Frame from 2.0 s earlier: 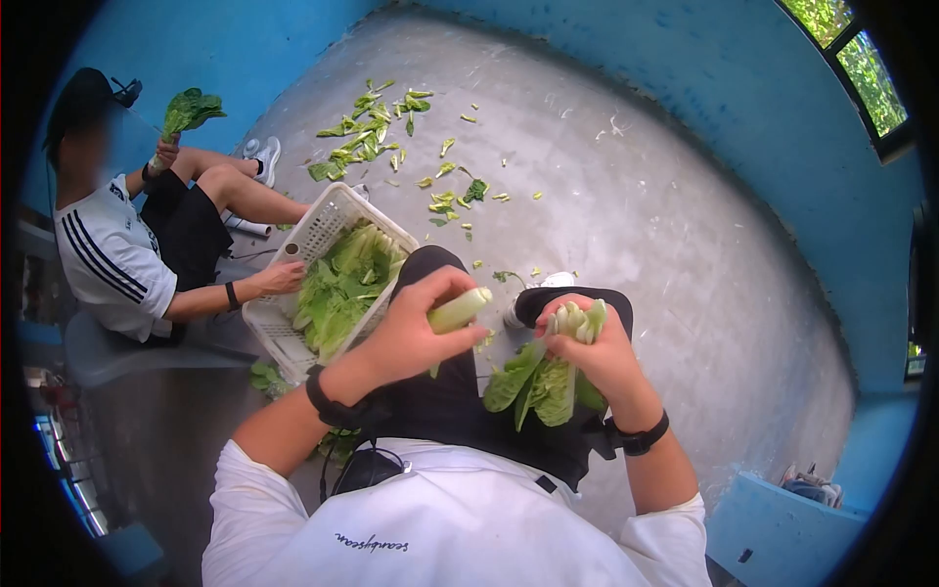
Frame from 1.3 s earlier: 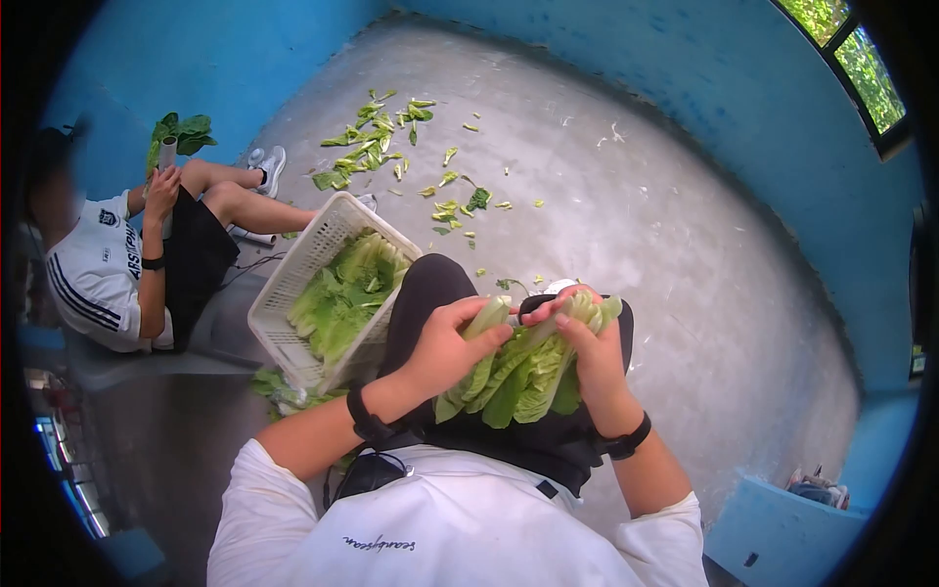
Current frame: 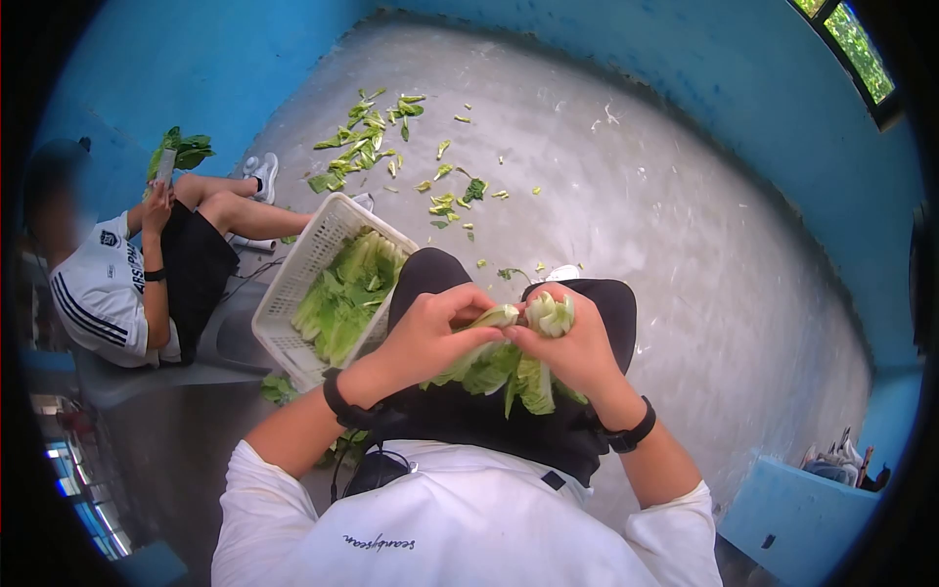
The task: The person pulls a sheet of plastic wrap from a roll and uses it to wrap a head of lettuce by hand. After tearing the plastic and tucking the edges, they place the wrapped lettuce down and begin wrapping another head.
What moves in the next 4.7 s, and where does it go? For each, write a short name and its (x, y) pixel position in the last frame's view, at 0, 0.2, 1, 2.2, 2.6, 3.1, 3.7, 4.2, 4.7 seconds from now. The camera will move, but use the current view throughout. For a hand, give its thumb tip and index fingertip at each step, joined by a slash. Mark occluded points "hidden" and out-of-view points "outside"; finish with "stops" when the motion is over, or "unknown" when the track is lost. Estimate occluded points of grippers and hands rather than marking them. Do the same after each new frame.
lettuce heart with pale stem: (484, 323) (481, 320) (481, 316) (479, 334) (483, 329) (476, 313) (489, 321) (486, 324) (461, 321)
bunch of loose lettuce leaves: (536, 357) (541, 354) (548, 347) (558, 351) (543, 349) (537, 358) (549, 349) (541, 355) (550, 367)
left hand: (495, 334)/(493, 314) (485, 335)/(489, 313) (511, 336)/(501, 318) (492, 306)/(501, 302) (498, 316)/(498, 298) (483, 321)/(485, 304) (516, 335)/(510, 319) (509, 335)/(508, 318) (473, 287)/(494, 281)
right hand: (510, 334)/(525, 316) (516, 338)/(527, 319) (541, 316)/(552, 291) (539, 305)/(544, 289) (513, 311)/(530, 299) (526, 335)/(532, 314) (550, 314)/(557, 278) (538, 313)/(549, 289) (536, 330)/(548, 311)

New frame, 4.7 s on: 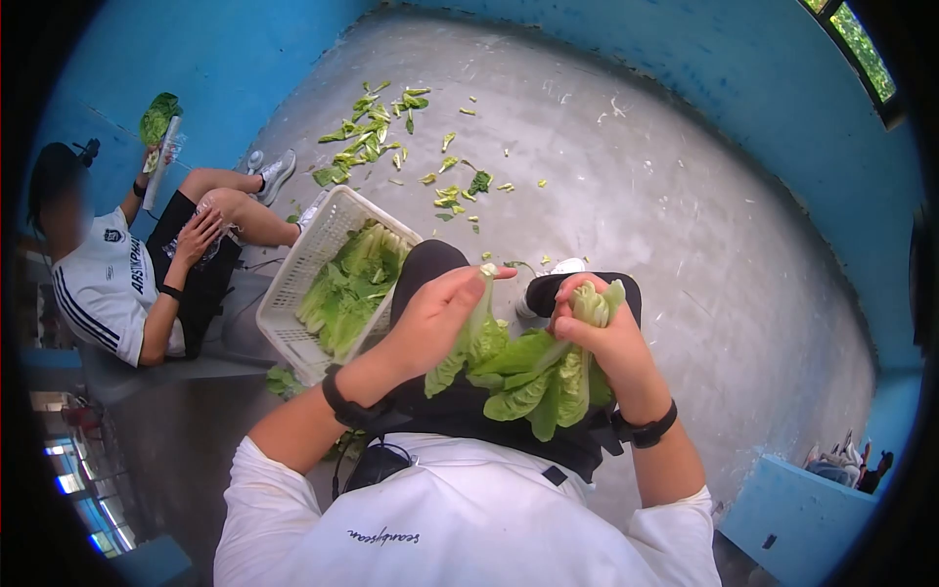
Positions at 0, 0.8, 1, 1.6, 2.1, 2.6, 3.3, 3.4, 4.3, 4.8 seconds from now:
lettuce heart with pale stem: (475, 316) (494, 319) (490, 316) (505, 320) (491, 302) (495, 318) (499, 322) (499, 323) (485, 341) (429, 298)
bunch of loose lettuce leaves: (565, 361) (543, 354) (543, 355) (559, 343) (565, 346) (544, 360) (544, 356) (544, 357) (530, 364) (546, 358)
left hand: (488, 281)/(507, 274) (506, 336)/(506, 314) (490, 326)/(495, 308) (523, 337)/(525, 321) (508, 323)/(517, 286) (508, 321)/(502, 302) (519, 331)/(517, 315) (515, 334)/(516, 314) (479, 348)/(482, 334) (430, 301)/(428, 289)
right hand: (551, 324)/(562, 305) (514, 328)/(536, 309) (515, 341)/(531, 320) (550, 306)/(563, 282) (567, 297)/(574, 281) (525, 331)/(534, 322) (528, 328)/(548, 320) (528, 327)/(548, 319) (512, 358)/(525, 338) (533, 345)/(547, 331)

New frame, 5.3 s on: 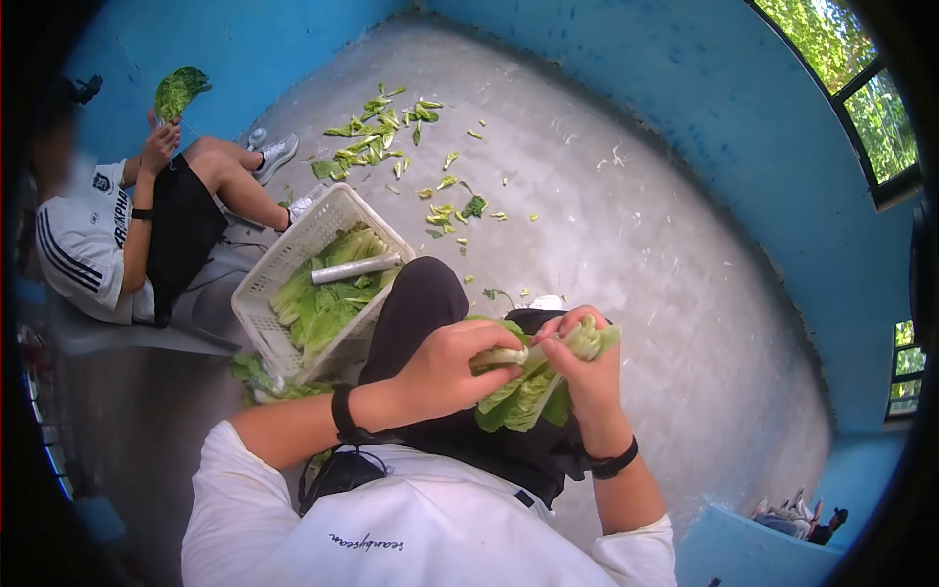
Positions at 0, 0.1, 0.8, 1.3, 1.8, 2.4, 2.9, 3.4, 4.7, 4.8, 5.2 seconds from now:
lettuce heart with pale stem: (497, 357) (498, 355) (505, 352) (486, 323) (491, 336) (498, 344) (492, 335) (496, 348) (484, 333) (480, 343) (507, 351)
bunch of loose lettuce leaves: (549, 376) (550, 373) (542, 371) (544, 377) (531, 384) (525, 377) (524, 373) (529, 379) (536, 387) (536, 389) (543, 386)
left hand: (512, 371)/(514, 350) (513, 367)/(514, 350) (515, 360)/(528, 340) (499, 339)/(508, 316) (501, 349)/(500, 335) (497, 347)/(504, 335) (488, 344)/(494, 330) (481, 349)/(484, 339) (492, 347)/(492, 344) (481, 328)/(495, 337) (496, 353)/(504, 346)
right hand: (542, 343)/(562, 332) (546, 338)/(566, 328) (538, 341)/(548, 324) (542, 347)/(546, 333) (515, 359)/(525, 350) (505, 352)/(518, 347) (509, 354)/(520, 342) (519, 373)/(529, 358) (533, 380)/(544, 367) (533, 381)/(544, 369) (527, 362)/(544, 354)

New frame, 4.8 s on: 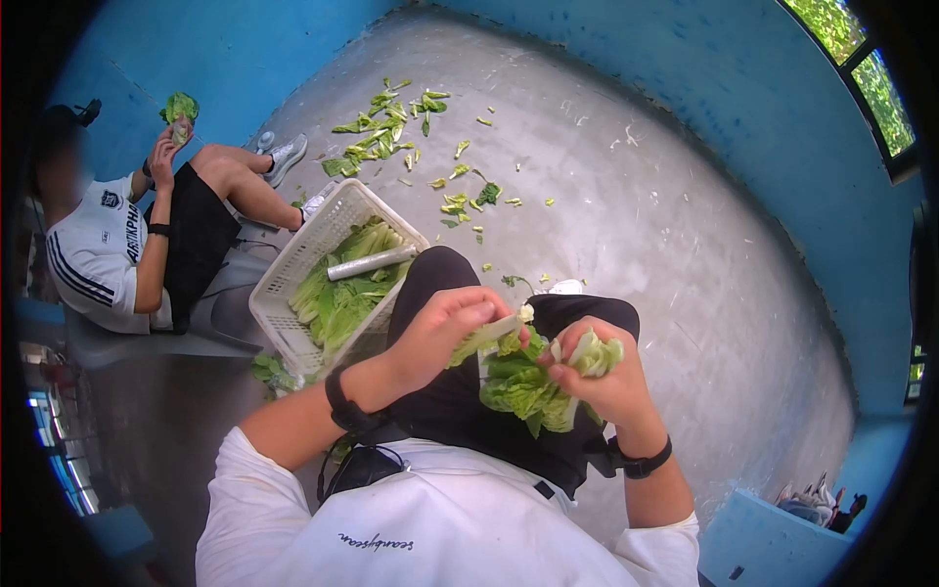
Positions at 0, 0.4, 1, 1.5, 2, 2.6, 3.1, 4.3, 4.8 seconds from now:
lettuce heart with pale stem: (494, 332) (524, 339) (524, 329) (500, 324) (503, 332) (505, 334) (506, 337) (509, 331) (514, 334)
left hand: (495, 317)/(511, 325) (513, 341)/(520, 334) (516, 346)/(516, 339) (493, 329)/(500, 316) (506, 341)/(515, 329) (507, 339)/(520, 336) (505, 339)/(510, 343) (508, 336)/(514, 341) (510, 342)/(512, 356)
right hand: (553, 370)/(563, 357) (546, 350)/(562, 341) (526, 346)/(543, 339) (558, 375)/(570, 364) (561, 369)/(575, 358) (565, 369)/(581, 360) stops

